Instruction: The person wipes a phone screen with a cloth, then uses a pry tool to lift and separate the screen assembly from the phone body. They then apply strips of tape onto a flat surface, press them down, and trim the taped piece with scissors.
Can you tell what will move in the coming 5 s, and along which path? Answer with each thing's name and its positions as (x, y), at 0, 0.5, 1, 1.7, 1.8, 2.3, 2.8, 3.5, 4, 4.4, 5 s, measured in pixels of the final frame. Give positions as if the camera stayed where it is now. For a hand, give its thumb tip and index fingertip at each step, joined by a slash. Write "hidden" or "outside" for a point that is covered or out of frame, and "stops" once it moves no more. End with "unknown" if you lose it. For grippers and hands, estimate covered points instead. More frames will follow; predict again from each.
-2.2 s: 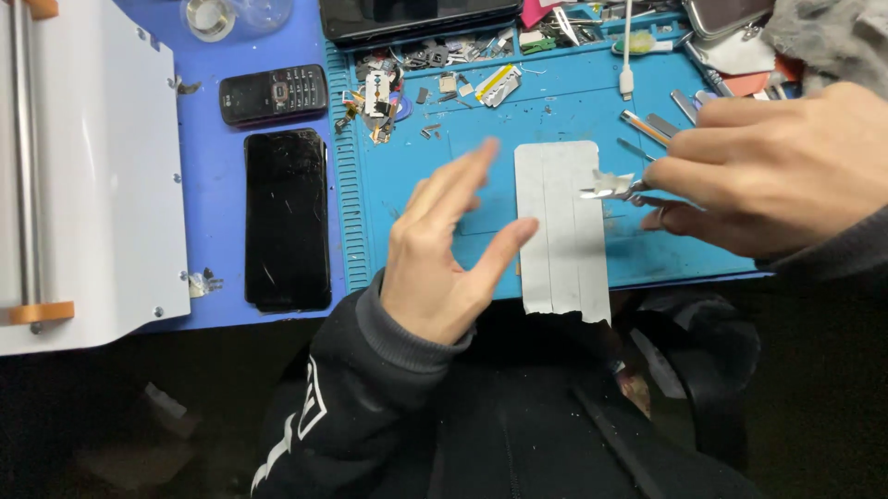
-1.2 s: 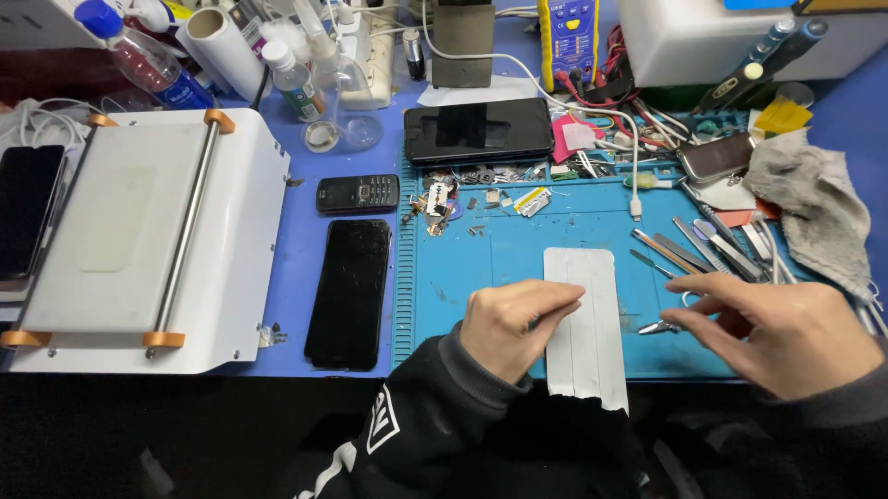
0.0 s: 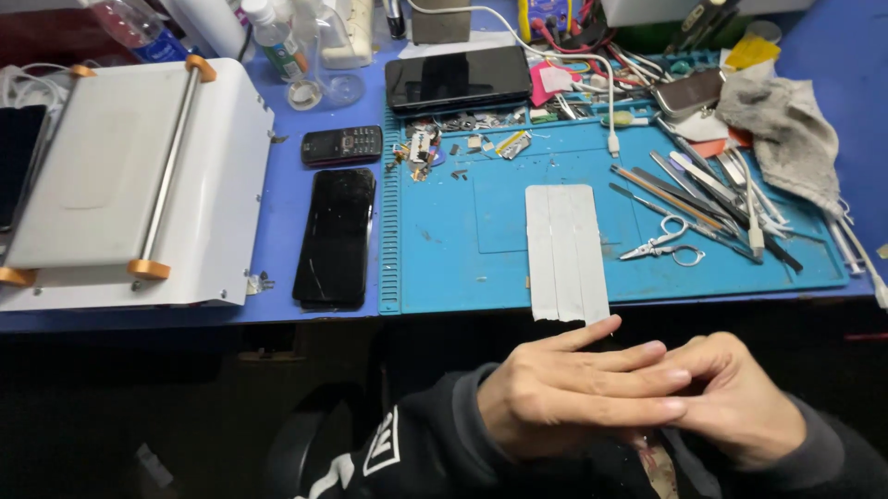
small silver scissors: (660, 247) (660, 247) (660, 247) (660, 247) (660, 247) (660, 247) (660, 247) (660, 247) (660, 247) (660, 247) (658, 311)
phone-shaped piece covered in gray tape: (566, 254) (566, 254) (566, 254) (566, 254) (566, 254) (578, 312) (593, 356) (601, 407) (543, 313) (534, 324) (536, 332)
left hand: (624, 426)/(670, 413) (645, 462)/(673, 465) (662, 477)/(630, 459) (579, 430)/(567, 427) (563, 409)/(565, 401) (558, 369)/(595, 397) (583, 421)/(619, 444) (590, 430)/(585, 300) (550, 291)/(546, 246) (536, 300)/(536, 260) (544, 302)/(545, 269)
right hand: (647, 407)/(639, 403) (674, 477)/(662, 465) outside (844, 496)/(851, 490) (844, 496)/(852, 490) (748, 410)/(749, 406) (638, 368)/(614, 353) (641, 394)/(612, 379) (709, 252)/(699, 222) (696, 341)/(669, 308) (693, 327)/(675, 300)

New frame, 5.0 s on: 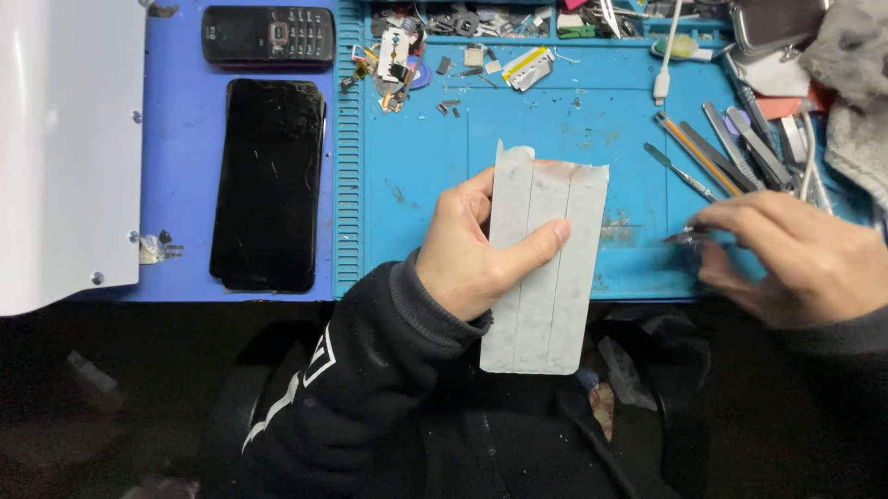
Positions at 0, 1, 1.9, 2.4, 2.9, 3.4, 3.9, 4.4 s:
small silver scissors: (691, 238) (658, 243) (658, 253) (655, 254) (657, 252) (653, 248) (657, 245) (662, 240)
phone-shaped piece covered in gray tape: (542, 263) (548, 286) stops
left hand: (562, 228)/(566, 178) (581, 251)/(598, 213) (584, 259)/(606, 224) (584, 264)/(604, 228) (583, 260)/(604, 226) (582, 258)/(604, 223) (582, 259)/(602, 221) (583, 260)/(608, 213)
right hand: (715, 253)/(704, 220) (675, 285)/(674, 229) (681, 292)/(673, 237) (684, 290)/(674, 238) (677, 288)/(665, 232) (683, 278)/(668, 228) (683, 287)/(669, 229) (688, 288)/(667, 234)

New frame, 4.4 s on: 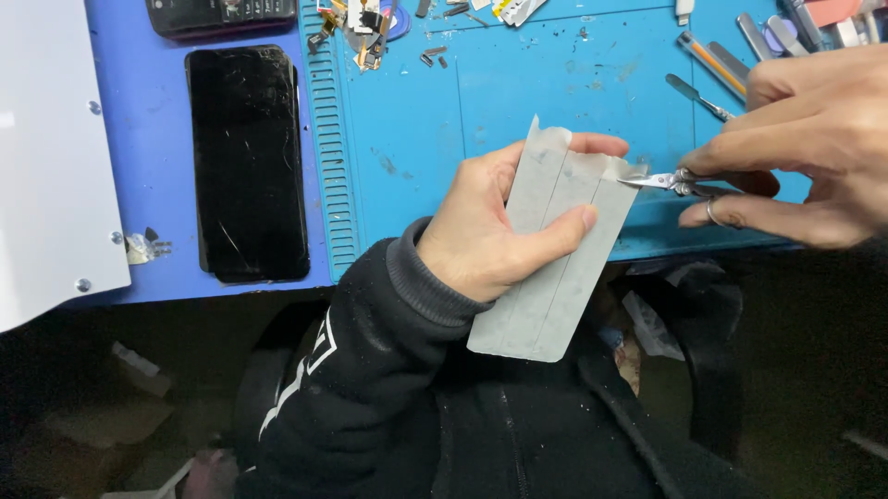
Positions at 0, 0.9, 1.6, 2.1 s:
small silver scissors: (680, 182) (654, 193) (663, 185) (636, 189)
right hand: (709, 235)/(685, 175) (687, 241)/(664, 178) (688, 229)/(670, 173) (651, 237)/(657, 168)

